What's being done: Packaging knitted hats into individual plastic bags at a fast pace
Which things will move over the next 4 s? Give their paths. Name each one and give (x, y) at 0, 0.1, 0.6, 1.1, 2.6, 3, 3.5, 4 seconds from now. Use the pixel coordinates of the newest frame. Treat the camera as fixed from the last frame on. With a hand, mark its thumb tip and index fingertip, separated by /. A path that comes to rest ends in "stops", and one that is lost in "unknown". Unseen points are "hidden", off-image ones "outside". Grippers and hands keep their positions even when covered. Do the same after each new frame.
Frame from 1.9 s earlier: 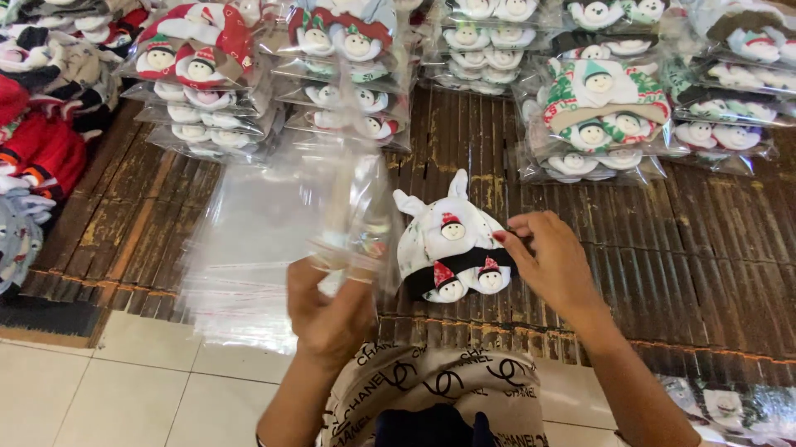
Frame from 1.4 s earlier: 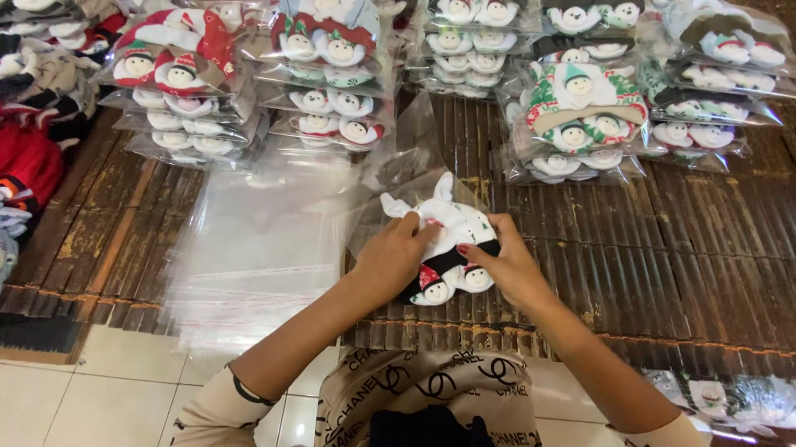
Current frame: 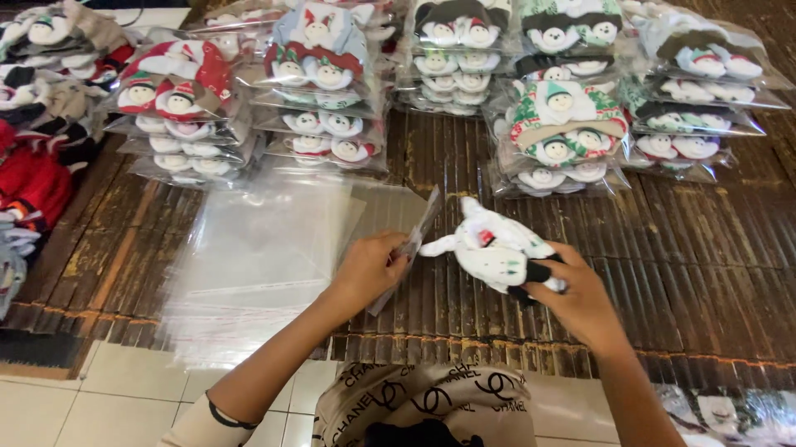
white snowman hat set with black brim: (500, 251) (514, 247) (455, 264) (455, 273) (454, 263) (453, 260) (450, 261) (437, 262)
clear plastic bag: (388, 236) (384, 233) (380, 221) (387, 223) (387, 228) (396, 222) (404, 219) (403, 226)
left hand: (400, 259)/(409, 243) (400, 255)/(409, 240) (420, 261)/(423, 260) (406, 240)/(404, 235) (428, 254)/(446, 238) (475, 289)/(484, 239) (467, 297)/(475, 259) (438, 332)/(450, 288)
right hand: (527, 286)/(523, 267) (543, 286)/(539, 265) (492, 298)/(488, 272) (486, 296)/(477, 285) (468, 286)/(465, 270) (470, 327)/(475, 277) (495, 278)/(487, 256) (490, 295)/(468, 252)

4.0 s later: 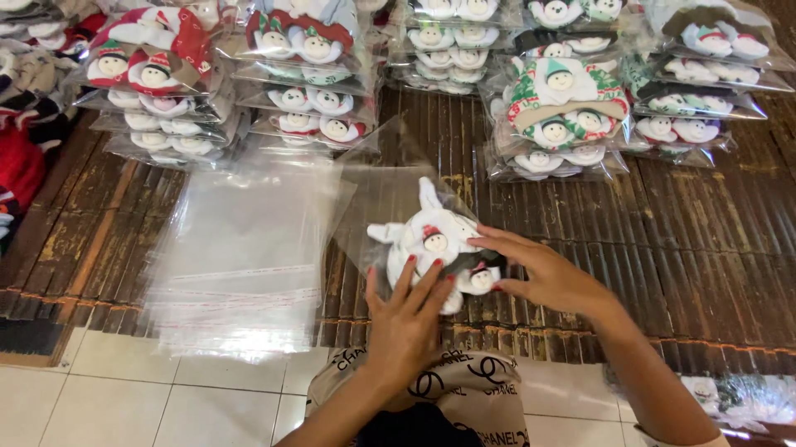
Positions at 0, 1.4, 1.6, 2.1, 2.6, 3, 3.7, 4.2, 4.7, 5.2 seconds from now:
white snowman hat set with black brim: (438, 252) (438, 252) (437, 259) (412, 214) (408, 212) (410, 212) (414, 194) (415, 208) (441, 187) (606, 68)
clear plastic bag: (404, 214) (422, 225) (423, 236) (415, 227) (415, 231) (416, 227) (414, 201) (415, 211) (440, 190) (605, 72)
left hand: (436, 322)/(451, 279) (446, 319)/(465, 285) (442, 307)/(454, 267) (439, 304)/(457, 273) (366, 297)/(353, 258) (368, 266)/(368, 275) (345, 241)/(348, 234) (353, 261)/(338, 238) (381, 224)/(371, 198) (544, 105)/(531, 75)
right hand: (492, 287)/(471, 242) (454, 343)/(452, 313) (442, 339)/(438, 295) (403, 279)/(399, 230) (501, 326)/(491, 328) (483, 222)/(483, 234) (498, 202)/(497, 201) (490, 229)/(487, 221) (495, 213)/(487, 185) (688, 82)/(674, 62)

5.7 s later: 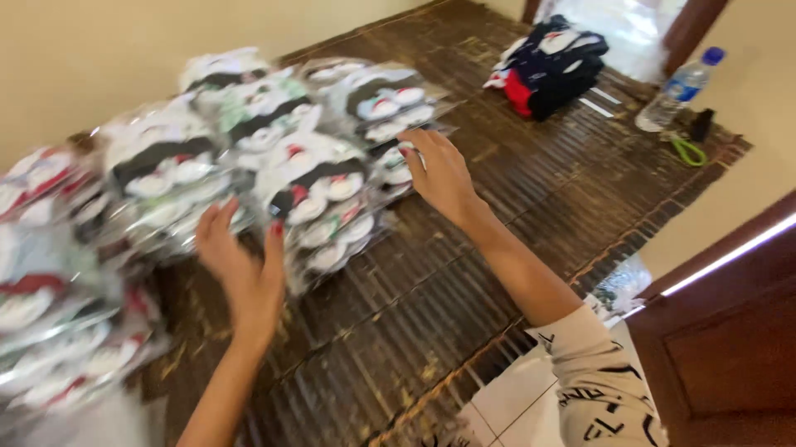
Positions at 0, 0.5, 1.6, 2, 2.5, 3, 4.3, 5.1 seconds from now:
stack of navy and red hats: (550, 70) (569, 99) (520, 135) (498, 166) (428, 217) (433, 258) stops
navy star hat with white ears: (555, 52) (578, 80) (524, 110) (495, 139) (411, 211) (398, 268) (218, 418) (181, 427)
navy snowman bootie: hidden hidden hidden hidden hidden hidden (238, 406) (197, 415)
navy snowman bootie: hidden hidden hidden hidden hidden hidden (258, 375) (231, 377)
left hand: (277, 226)/(239, 202) (313, 321)/(302, 298) (529, 170)/(547, 113) (483, 196)/(519, 145) (419, 268)/(426, 211) (378, 314)/(340, 255) (199, 408)/(199, 387) (193, 436)/(128, 399)
right hand: (405, 152)/(397, 139) (544, 149)/(536, 134) (494, 191)/(493, 207) (465, 250)/(469, 269) (428, 311)/(415, 309) (435, 271)/(400, 240) (281, 344)/(268, 330) (242, 366)/(243, 360)

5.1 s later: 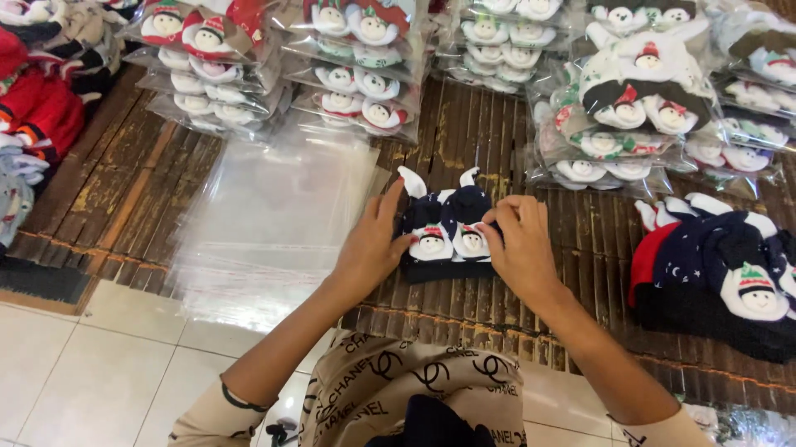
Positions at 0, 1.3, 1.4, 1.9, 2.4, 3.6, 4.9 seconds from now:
navy snowman bootie: (427, 228) (449, 264) (462, 262) (519, 244) (447, 259) (436, 265) (455, 272)
navy snowman bootie: (469, 225) (552, 248) stops
left hand: (412, 240)/(398, 178) (439, 283)/(450, 282) (432, 265)/(437, 257) (434, 248)/(433, 248) (432, 241)/(435, 237) (415, 266)/(433, 246) (423, 264)/(426, 260)
right hand: (478, 224)/(485, 220) (466, 285)/(450, 268) (475, 274)/(461, 253) (540, 246)/(542, 238) (451, 269)/(455, 262) (451, 280)/(449, 263) (559, 299)/(542, 267)

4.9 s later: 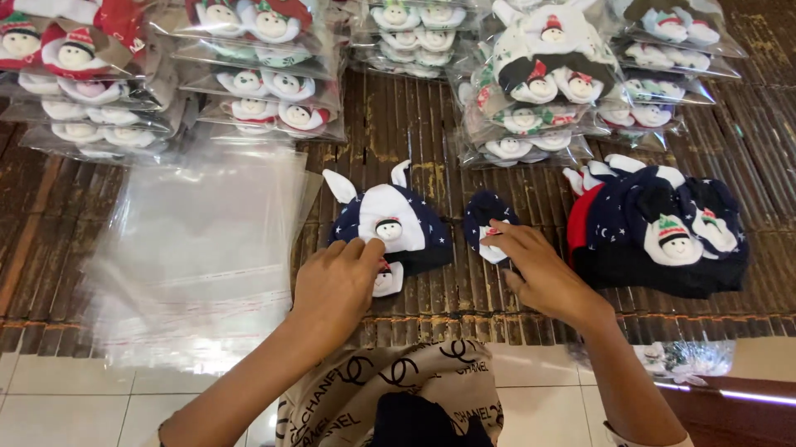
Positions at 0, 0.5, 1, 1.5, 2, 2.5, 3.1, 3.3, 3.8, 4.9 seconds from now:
navy star hat with white ears: (391, 231) (394, 233) (404, 232) (403, 220) (404, 218) (403, 220) (398, 219) (401, 218) (386, 217) (389, 216)
navy snowman bootie: (387, 277) (389, 282) (392, 288) (392, 288) (392, 288) (392, 288) (392, 288) (392, 288) (353, 270) (379, 270)
navy snowman bootie: (491, 226) (497, 228) (420, 264) (444, 240) (441, 248) (440, 246) (438, 252) (438, 249) (431, 247) (431, 247)
left hand: (370, 265)/(372, 259) (417, 240)/(419, 242) (410, 228)/(407, 226) (422, 229)/(428, 222) (413, 227)/(419, 216) (407, 245)/(425, 219) (398, 255)/(427, 234) (389, 259)/(400, 236) (366, 260)/(364, 257) (367, 265)/(378, 245)
right hand: (507, 273)/(487, 245) (513, 232)/(510, 219) (427, 281)/(416, 270) (431, 257)/(426, 249) (474, 270)/(444, 241) (445, 251)/(445, 232) (454, 238)/(450, 236) (454, 232)/(453, 228) (393, 267)/(387, 253) (399, 262)/(398, 252)

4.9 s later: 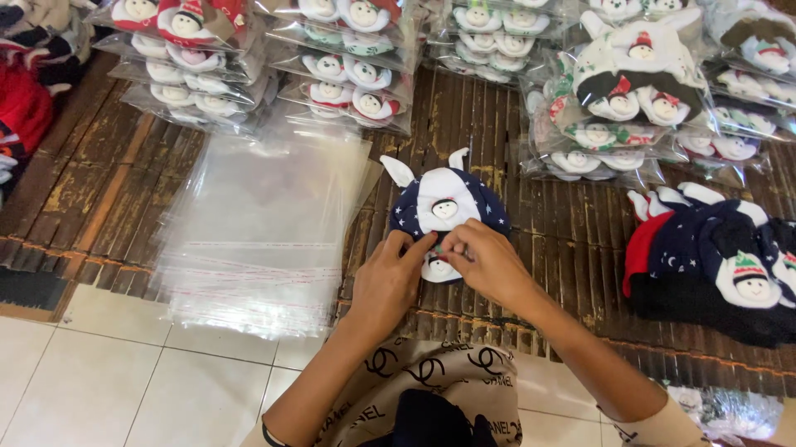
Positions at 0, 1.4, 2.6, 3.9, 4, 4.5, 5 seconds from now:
navy star hat with white ears: (449, 214) (454, 222) (451, 208) (515, 250) stops
navy snowman bootie: (439, 264) hidden (442, 253) (535, 297) (534, 299) (534, 303) (535, 306)
navy snowman bootie: (490, 250) (490, 250) (484, 245) (566, 266) (566, 268) (568, 265) (558, 269)
clear plastic bag: hidden (321, 195) (258, 145) (441, 160) (442, 161) (455, 166) (437, 195)
left hand: (418, 259)/(432, 240) (353, 254)/(362, 253) (237, 180)/(246, 177) (475, 221)/(473, 190) (475, 216)/(478, 190) (492, 245)/(499, 241) (498, 265)/(509, 256)
right hand: (448, 260)/(448, 250) (402, 281)/(386, 235) (475, 217)/(495, 207) (571, 233)/(558, 218) (559, 243)/(555, 220) (534, 260)/(547, 230) (511, 265)/(535, 230)

